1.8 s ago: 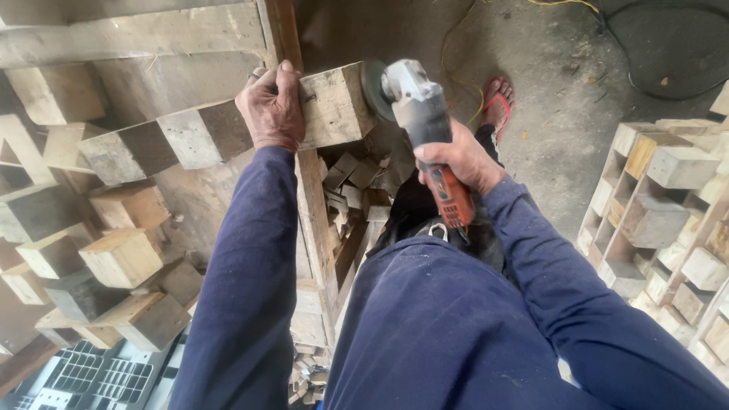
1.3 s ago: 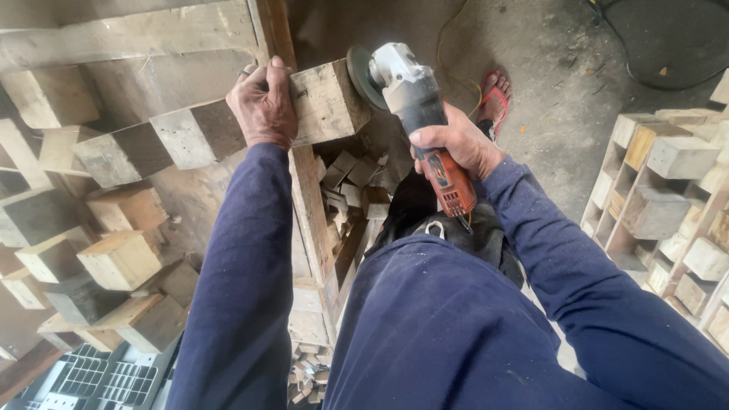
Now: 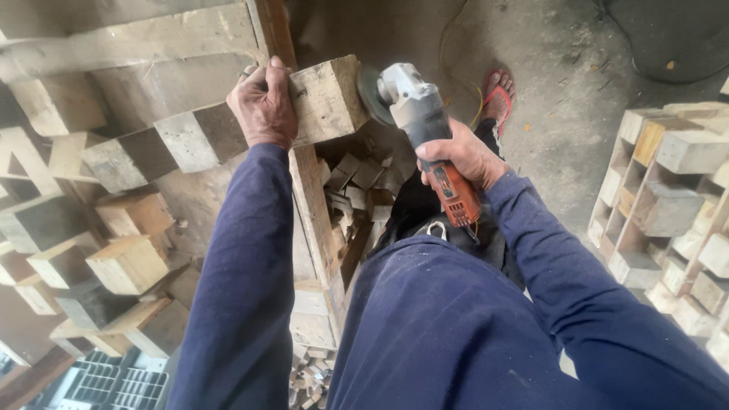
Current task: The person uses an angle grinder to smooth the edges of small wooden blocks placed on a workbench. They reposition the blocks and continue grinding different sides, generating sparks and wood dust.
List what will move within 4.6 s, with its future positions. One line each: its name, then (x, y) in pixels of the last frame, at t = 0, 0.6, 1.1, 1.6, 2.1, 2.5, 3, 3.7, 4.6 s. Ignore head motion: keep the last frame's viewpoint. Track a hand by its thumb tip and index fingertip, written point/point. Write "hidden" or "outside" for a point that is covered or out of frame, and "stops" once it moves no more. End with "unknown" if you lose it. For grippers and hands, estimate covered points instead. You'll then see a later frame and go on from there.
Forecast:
orange and grey angle grinder: (428, 133) (420, 152) (422, 146) (424, 135) (411, 117) (414, 138) (429, 179) (424, 166) (426, 165)
left hand: (272, 60)/(282, 79) (269, 62)/(278, 94) (268, 61)/(275, 100) (271, 60)/(279, 91) (273, 63)/(280, 95) (270, 62)/(277, 96) (268, 62)/(282, 92) (267, 62)/(280, 98) (270, 62)/(277, 99)
right hand: (418, 151)/(416, 139) (413, 177)/(413, 143) (410, 171)/(413, 137) (410, 161)/(411, 121) (404, 147)/(399, 106) (404, 167)/(403, 129) (419, 202)/(418, 167) (416, 187)/(416, 156) (417, 184)/(417, 157)

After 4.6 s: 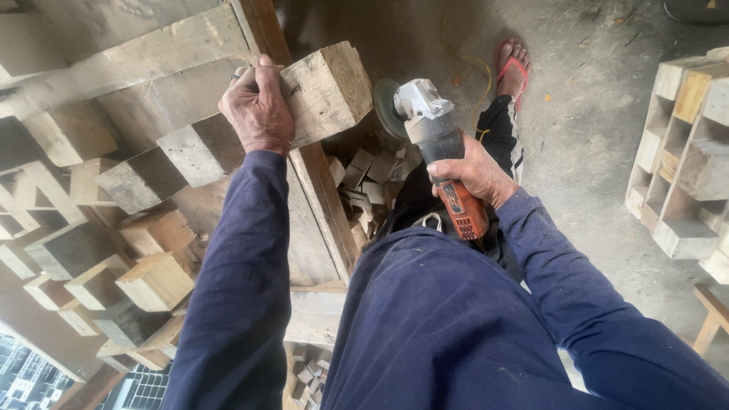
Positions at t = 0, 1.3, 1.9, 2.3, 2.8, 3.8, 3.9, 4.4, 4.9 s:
orange and grey angle grinder: (441, 148) (446, 138) (458, 120) (466, 112) (454, 129) (446, 133) (441, 140) (435, 115) (461, 120)
left hand: (261, 57)/(274, 97) (261, 58)/(274, 94) (264, 59)/(281, 74) (262, 57)/(279, 74) (263, 57)/(282, 76) stops
right hand: (433, 170)/(430, 140) (444, 163)/(438, 138) (456, 137)/(446, 118) (465, 132)/(455, 110) (450, 150)/(442, 127) (442, 164)/(436, 127) (439, 171)/(432, 133) (431, 147)/(425, 115) (456, 148)/(449, 118)

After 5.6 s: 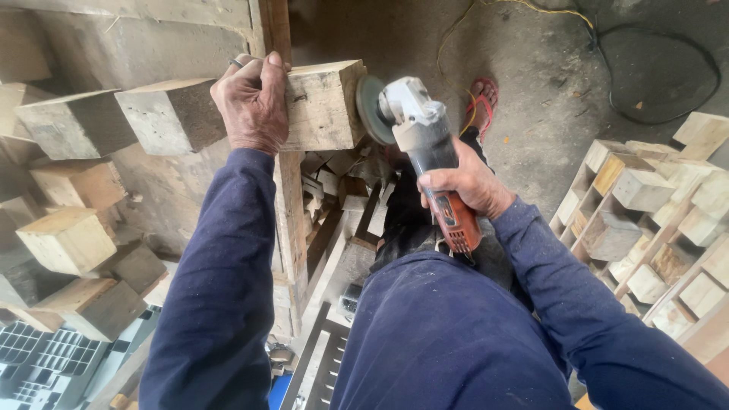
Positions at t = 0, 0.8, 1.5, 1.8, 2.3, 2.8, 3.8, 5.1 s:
orange and grey angle grinder: (432, 153) (421, 143) (436, 137) (426, 133) (460, 150) (378, 147) (367, 158) outside
wooden plank with three blocks: (171, 115) (172, 115) (173, 113) (170, 114) (145, 129) (175, 113) (161, 112) (175, 161)
left hand: (272, 54)/(283, 79) (268, 54)/(281, 74) (269, 52)/(282, 71) (269, 51)/(280, 87) (199, 109)/(178, 94) (169, 77)/(179, 81) (160, 77)/(173, 81) (195, 163)/(137, 134)
right hand: (425, 177)/(420, 150) (413, 176)/(408, 135) (428, 159)/(424, 133) (420, 156)/(416, 134) (444, 195)/(463, 127) (376, 198)/(400, 120) (362, 206)/(394, 143) (389, 57)/outside

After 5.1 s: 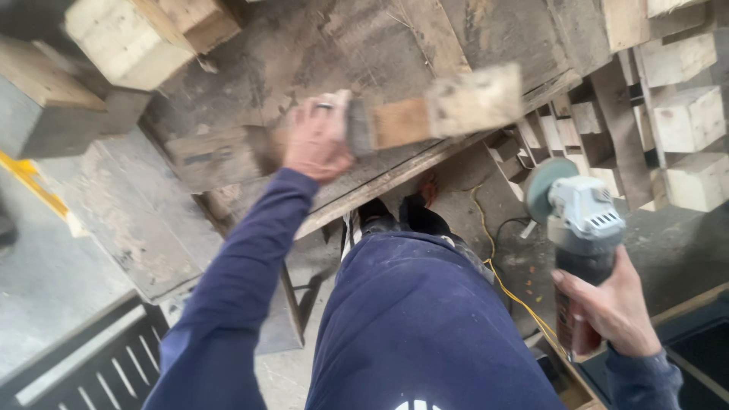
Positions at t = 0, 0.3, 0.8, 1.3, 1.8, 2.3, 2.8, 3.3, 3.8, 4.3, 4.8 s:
orange and grey angle grinder: (584, 245) (547, 209) (457, 166) (445, 156) (436, 144) (442, 143) (439, 138) (442, 139) (442, 139) (446, 139) (442, 132)
wooden plank with three blocks: (336, 130) (294, 121) stops
left hand: (341, 143)/(341, 89) (315, 154)/(281, 83) (489, 197)/(486, 180) (471, 161)/(470, 150) (462, 144)/(461, 138) (469, 143)/(467, 135) (469, 136)/(468, 129) (474, 133)/(472, 129) (473, 133)/(468, 128) (472, 131)/(470, 124) (472, 128)/(470, 121)
right hand: (558, 275)/(583, 247) (525, 240)/(550, 194) (448, 207)/(475, 159) (448, 213)/(472, 139) (446, 198)/(462, 129) (453, 196)/(466, 127) (455, 191)/(461, 119) (466, 187)/(468, 115) (462, 187)/(459, 115) (464, 186)/(470, 118) (463, 185)/(465, 112)

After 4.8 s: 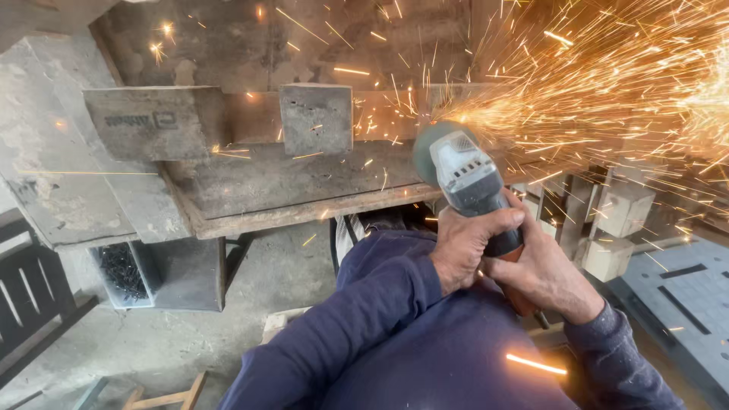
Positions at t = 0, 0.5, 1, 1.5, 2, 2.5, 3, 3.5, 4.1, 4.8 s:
orange and grey angle grinder: (478, 197) (472, 200) (477, 195) (478, 191) (482, 199) (487, 197) (483, 169) (496, 169) (498, 169) (504, 171)
left hand: (514, 213)/(509, 198) (509, 218)/(504, 202) (516, 214)/(510, 201) (517, 208)/(511, 194) (519, 214)/(513, 200) (526, 214)/(520, 201) (524, 184)/(517, 173) (535, 185)/(529, 171) stops
right hand: (483, 262)/(504, 183) (484, 268)/(502, 190) (482, 260)/(502, 184) (487, 255)/(511, 179) (490, 263)/(512, 185) (497, 265)/(515, 185) (492, 235)/(515, 158) (501, 234)/(528, 158) (502, 232)/(534, 152) (508, 235)/(537, 157)

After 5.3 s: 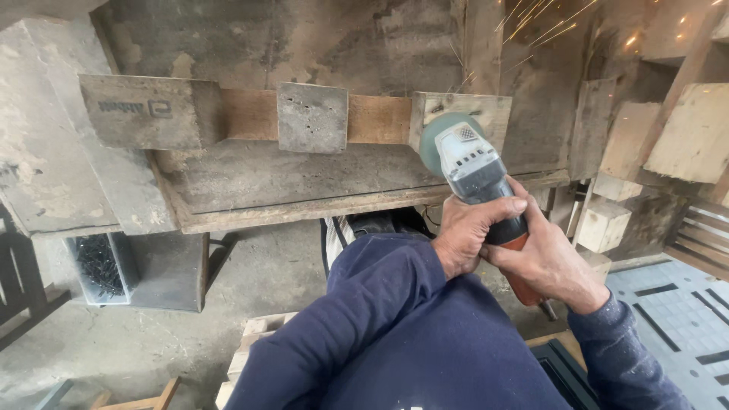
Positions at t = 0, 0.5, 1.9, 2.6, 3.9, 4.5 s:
orange and grey angle grinder: (482, 189) (471, 174) (508, 185) (500, 200) (506, 182) (508, 187)
left hand: (516, 197)/(512, 185) (506, 197)/(503, 188) (541, 206)/(537, 196) (537, 215)/(532, 208) stops
right hand: (482, 243)/(511, 169) (475, 243)/(497, 172) (502, 244)/(533, 181) (500, 259)/(526, 193) (500, 251)/(534, 188) (500, 251)/(538, 186)

